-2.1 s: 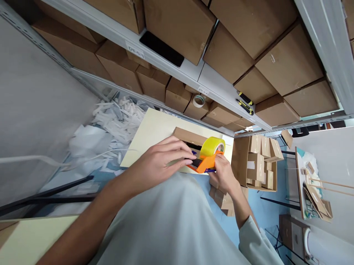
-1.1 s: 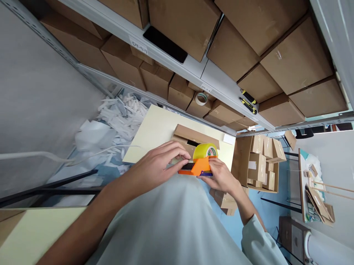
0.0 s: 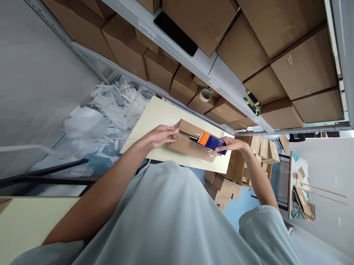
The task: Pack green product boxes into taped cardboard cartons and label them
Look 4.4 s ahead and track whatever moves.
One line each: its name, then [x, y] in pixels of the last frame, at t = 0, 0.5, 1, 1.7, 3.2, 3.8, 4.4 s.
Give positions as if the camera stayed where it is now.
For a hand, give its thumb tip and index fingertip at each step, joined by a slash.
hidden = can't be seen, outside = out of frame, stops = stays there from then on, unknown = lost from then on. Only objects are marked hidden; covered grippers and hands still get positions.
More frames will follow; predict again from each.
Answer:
orange and blue tape dispenser: [213, 143] [205, 143] [200, 141] [200, 144] [201, 141] [238, 155] [236, 158]
left hand: [182, 131]/[177, 133] [177, 131]/[172, 132] [173, 132]/[169, 131] [171, 132]/[170, 129] [182, 132]/[175, 131] [187, 132]/[181, 132] [182, 133]/[178, 130]
right hand: [215, 152]/[216, 151] [206, 149]/[208, 149] [201, 150]/[204, 149] [199, 153]/[203, 151] [206, 149]/[206, 148] [245, 160]/[243, 162] [239, 163]/[239, 164]

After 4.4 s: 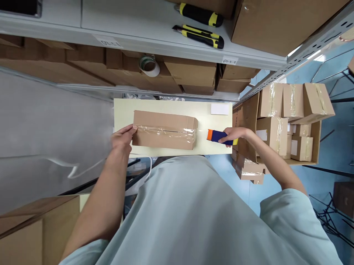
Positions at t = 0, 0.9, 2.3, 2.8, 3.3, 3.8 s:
orange and blue tape dispenser: [221, 137] [190, 135] outside outside stops
brown cardboard carton: [165, 130] [165, 130] [165, 130] [148, 132] [154, 132] [154, 133]
left hand: [137, 127]/[133, 125] [112, 130]/[114, 128] [117, 80]/[111, 53] [116, 134]/[106, 122] [125, 122]/[117, 120] [116, 121]/[102, 115]
right hand: [216, 146]/[224, 145] [186, 144]/[189, 143] [100, 3]/outside [160, 122]/[171, 107] [168, 127]/[182, 123] [168, 127]/[184, 121]

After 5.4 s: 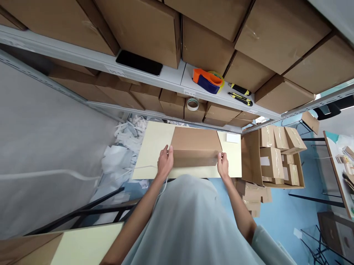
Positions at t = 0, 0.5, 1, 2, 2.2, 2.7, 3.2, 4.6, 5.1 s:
brown cardboard carton: [195, 146] [194, 151] [200, 140] [193, 150] [197, 149] stops
white label with yellow mark: hidden hidden hidden [233, 137] [233, 137] [233, 137] [234, 137] [227, 135] [224, 136]
left hand: [170, 146]/[168, 145] [177, 154]/[168, 152] unknown
right hand: [220, 152]/[218, 154] [214, 162]/[214, 161] [228, 152]/[226, 142] [215, 137]/[213, 143] [225, 139]/[225, 138] [236, 145]/[233, 141] [239, 143]/[236, 143] [228, 141]/[227, 132] [226, 140]/[225, 133]

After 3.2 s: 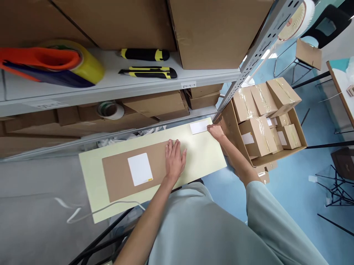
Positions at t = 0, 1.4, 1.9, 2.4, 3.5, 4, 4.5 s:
white label with yellow mark: [199, 127] [186, 130] [187, 130] [187, 132] [49, 245] outside outside
left hand: [185, 151]/[181, 141] [184, 128]/[182, 127] unknown
right hand: [211, 130]/[209, 130] [197, 133]/[192, 122] [194, 133]/[191, 124] [195, 132]/[191, 124] [97, 227]/[131, 213] outside/[50, 255] outside/[33, 260]

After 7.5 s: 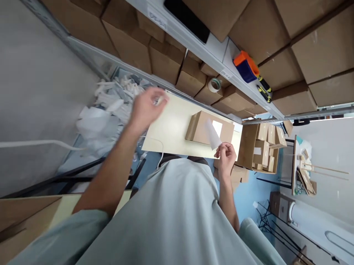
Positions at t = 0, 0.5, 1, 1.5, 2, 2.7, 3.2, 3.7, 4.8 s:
white label with yellow mark: [213, 135] [231, 142] [237, 143] [245, 148] [244, 149] [231, 138] [225, 132] stops
left hand: [169, 98]/[158, 94] [223, 145]/[218, 146] [224, 145]/[217, 145] [233, 151]/[226, 152] [229, 151]/[223, 152] [218, 138]/[211, 139] [211, 131]/[209, 134] stops
right hand: [223, 143]/[221, 147] [224, 158]/[221, 157] [229, 151]/[226, 152] [235, 148]/[231, 149] [235, 150]/[231, 153] [224, 139]/[222, 141] [220, 134]/[218, 135] stops

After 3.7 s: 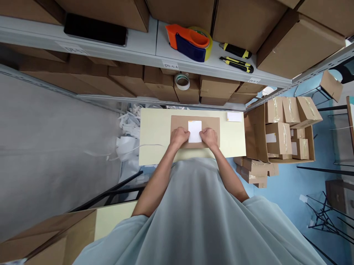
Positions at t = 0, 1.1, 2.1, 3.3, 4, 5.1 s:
orange and blue tape dispenser: [189, 43] [189, 43] [189, 43] [189, 43] [189, 43] [182, 41]
brown cardboard carton: [195, 132] [195, 132] [195, 132] [181, 130] [162, 126] [149, 128]
white label with yellow mark: [195, 132] [195, 132] [195, 132] [178, 131] [161, 125] [149, 127]
left hand: [188, 134]/[187, 138] [187, 133]/[188, 136] [191, 135]/[186, 132] [162, 142]/[160, 137] [165, 124]/[163, 113] [178, 67]/[167, 46]
right hand: [202, 133]/[201, 135] [203, 131]/[201, 134] [201, 133]/[202, 135] [202, 142]/[202, 135] [168, 125]/[168, 114] [188, 53]/[190, 42]

